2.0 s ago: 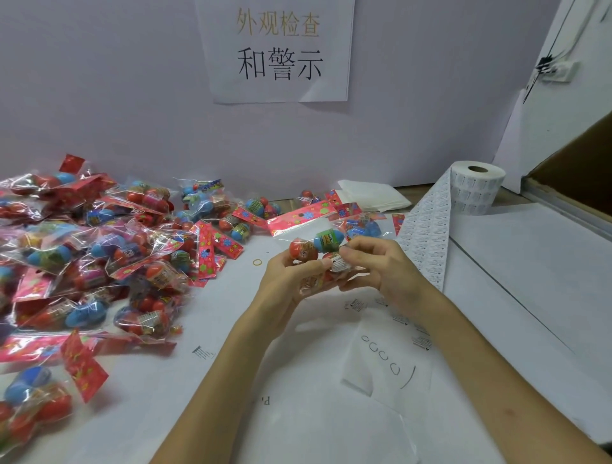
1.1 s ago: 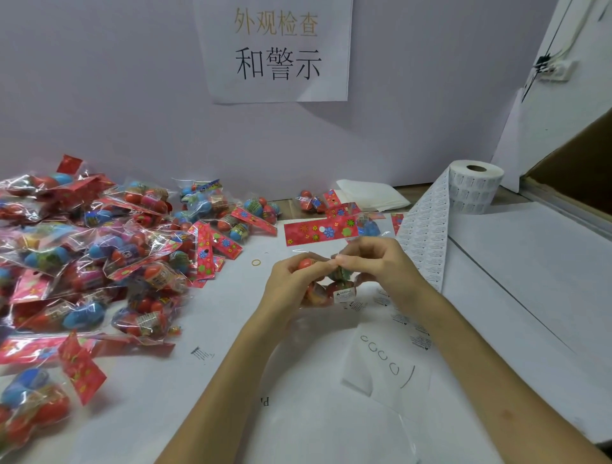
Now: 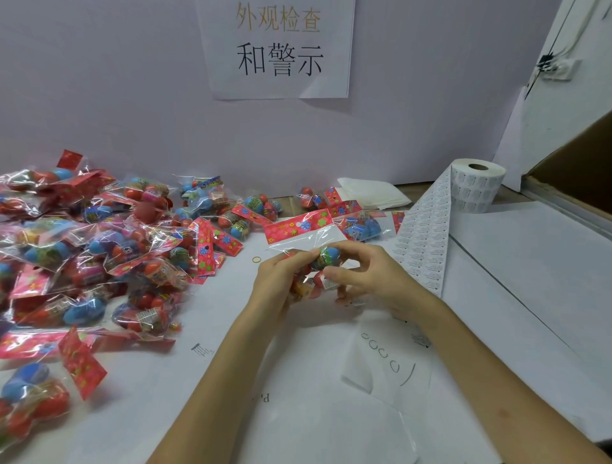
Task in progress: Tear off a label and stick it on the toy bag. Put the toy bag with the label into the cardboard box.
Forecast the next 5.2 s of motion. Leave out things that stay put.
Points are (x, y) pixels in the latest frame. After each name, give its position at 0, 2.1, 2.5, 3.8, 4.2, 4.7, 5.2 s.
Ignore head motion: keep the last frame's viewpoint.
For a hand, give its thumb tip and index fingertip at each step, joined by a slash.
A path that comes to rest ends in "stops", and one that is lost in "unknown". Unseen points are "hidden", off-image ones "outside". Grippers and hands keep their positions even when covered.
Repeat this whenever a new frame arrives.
bag of toy eggs with red header: (314, 255) (406, 200) hidden hidden hidden hidden hidden
strip of white labels: (419, 258) (419, 258) (419, 258) (412, 251) (413, 254) (410, 256) (404, 254)
right hand: (320, 273)/(317, 252) (420, 201)/(421, 192) (531, 215)/(525, 211) (380, 280)/(379, 283) (377, 297)/(375, 288) (379, 310)/(373, 286) (377, 313)/(383, 290)

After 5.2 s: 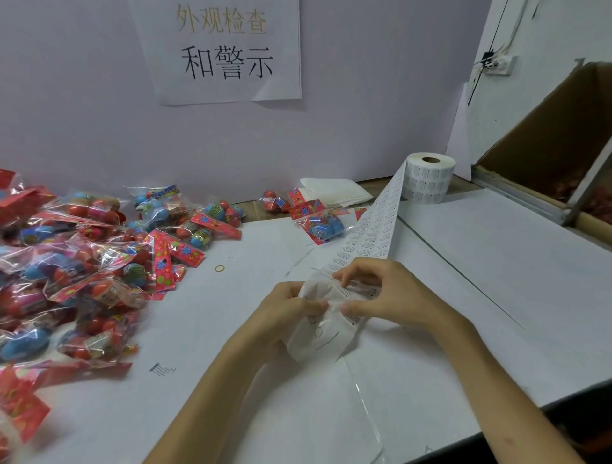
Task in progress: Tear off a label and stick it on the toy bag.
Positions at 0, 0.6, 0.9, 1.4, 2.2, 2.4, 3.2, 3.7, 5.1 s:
bag of toy eggs with red header: (146, 268) (146, 268) (146, 268) (146, 268) (146, 268) (146, 268) (141, 267) (249, 242) (294, 263)
strip of white labels: (361, 251) (357, 250) (353, 253) (343, 267) (377, 242) stops
small white label: hidden (337, 288) (338, 289) (349, 263) (330, 264) (329, 274) (338, 266) (339, 264) (310, 213)
left hand: (323, 307)/(329, 307) (323, 300)/(327, 301) (326, 300)/(330, 299) (322, 291)/(311, 255) (318, 281)/(335, 271) (317, 288)/(337, 277) (206, 281)/(180, 267) (267, 251)/(261, 225) (305, 273)/(306, 278)
right hand: (341, 310)/(345, 287) (343, 301)/(343, 290) (347, 294)/(344, 291) (356, 264)/(355, 267) (344, 261)/(335, 252) (334, 273)/(330, 270) (344, 265)/(342, 269) (347, 264)/(345, 265) (304, 244)/(313, 214)

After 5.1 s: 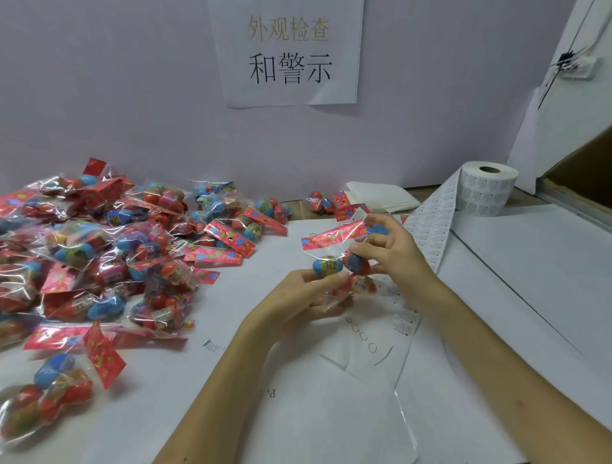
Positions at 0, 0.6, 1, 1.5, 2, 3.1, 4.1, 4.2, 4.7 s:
bag of toy eggs with red header: (340, 263) (346, 276) (343, 281) (348, 280) (350, 280) (356, 278) (347, 270) (358, 263) (318, 256)
small white label: (359, 216) (365, 226) (361, 231) (365, 229) (364, 228) (371, 227) (365, 226) (389, 218) (385, 214)
left hand: (349, 274)/(349, 279) (350, 285)/(346, 270) (353, 300)/(343, 271) (348, 260)/(347, 275) (350, 261)/(351, 273) (347, 271)/(350, 285) (332, 251)/(334, 258) (333, 250)/(320, 245) (339, 265)/(332, 256)
right hand: (349, 246)/(360, 217) (354, 256)/(368, 227) (351, 262)/(365, 231) (355, 257)/(368, 227) (358, 259)/(367, 229) (363, 253)/(375, 227) (354, 259)/(368, 227) (361, 252)/(386, 219) (369, 240)/(385, 210)

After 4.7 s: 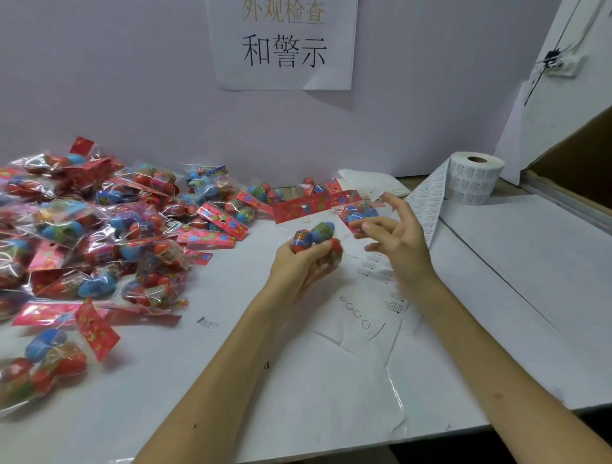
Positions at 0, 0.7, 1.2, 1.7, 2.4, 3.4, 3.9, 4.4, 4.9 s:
bag of toy eggs with red header: (312, 233) (320, 227) (301, 229) (295, 224) (295, 226) (311, 229) (320, 228) stops
small white label: (377, 196) (357, 203) (342, 212) (327, 225) (325, 227) (338, 244) (346, 245) (341, 248) (341, 246)
left hand: (331, 245)/(325, 237) (328, 232)/(318, 241) (315, 227)/(315, 228) (309, 220)/(315, 222) (321, 232)/(313, 227) (331, 244)/(323, 237) (338, 248)/(334, 237) (332, 247)/(331, 243) (331, 244)/(329, 243)
right hand: (362, 220)/(377, 193) (342, 239)/(362, 206) (358, 226)/(347, 216) (353, 231)/(329, 228) (352, 234)/(328, 230) (344, 234)/(340, 229) (347, 234)/(341, 240) (334, 248)/(331, 246) (333, 250)/(333, 252)

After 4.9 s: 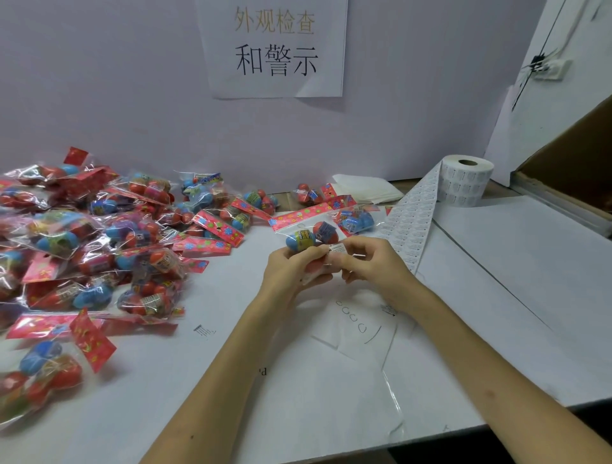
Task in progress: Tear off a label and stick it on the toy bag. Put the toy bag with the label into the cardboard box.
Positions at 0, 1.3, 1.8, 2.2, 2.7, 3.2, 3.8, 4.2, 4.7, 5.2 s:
bag of toy eggs with red header: (312, 236) (313, 235) (309, 236) (310, 240) (314, 239) (334, 221) (309, 241) (334, 257) (343, 242) (348, 254)
small white label: (336, 251) (335, 253) (332, 247) (334, 256) (336, 257) hidden hidden hidden hidden (322, 253)
left hand: (326, 249)/(324, 248) (328, 249)/(325, 243) (322, 245)/(328, 242) (337, 264)/(332, 249) (332, 247)/(330, 243) (313, 237)/(295, 239) (311, 234)/(311, 237) (327, 245)/(335, 246) (336, 250)/(333, 236) (300, 250)/(315, 237)
right hand: (328, 254)/(328, 256) (331, 248)/(331, 248) (341, 253)/(331, 247) (338, 260)/(331, 255) (344, 257)/(333, 248) (349, 232)/(353, 230) (341, 240)/(339, 230) (341, 240)/(338, 243) (360, 238)/(351, 229) (356, 237)/(348, 238)

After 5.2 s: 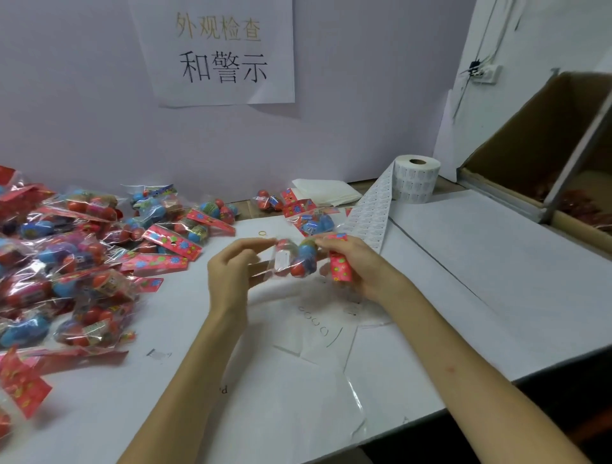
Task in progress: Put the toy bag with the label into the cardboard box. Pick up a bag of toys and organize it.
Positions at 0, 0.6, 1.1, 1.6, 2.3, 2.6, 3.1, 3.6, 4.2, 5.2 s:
bag of toy eggs with red header: (308, 258) (574, 132) hidden hidden hidden hidden hidden hidden hidden hidden
bag of blue and red toy eggs: (313, 220) (313, 220) (313, 220) (306, 220) (259, 244) (258, 252) (268, 265) (280, 265) (276, 257) (256, 237)
left hand: (258, 258)/(272, 245) (240, 267)/(253, 255) (254, 274)/(271, 266) (251, 273)/(270, 265) (247, 232)/(253, 234) (243, 231)/(252, 236) (252, 244)/(260, 244) (271, 250)/(278, 248) (260, 238)/(271, 241) (272, 248)/(267, 238)
right hand: (314, 241)/(306, 243) (473, 169)/(480, 173) (328, 235)/(325, 227) (307, 227)/(309, 212) (279, 241)/(270, 242) (275, 252)/(275, 247) (275, 245)/(274, 241) (288, 255)/(288, 251) (285, 237)/(285, 240) (292, 240)/(292, 229)

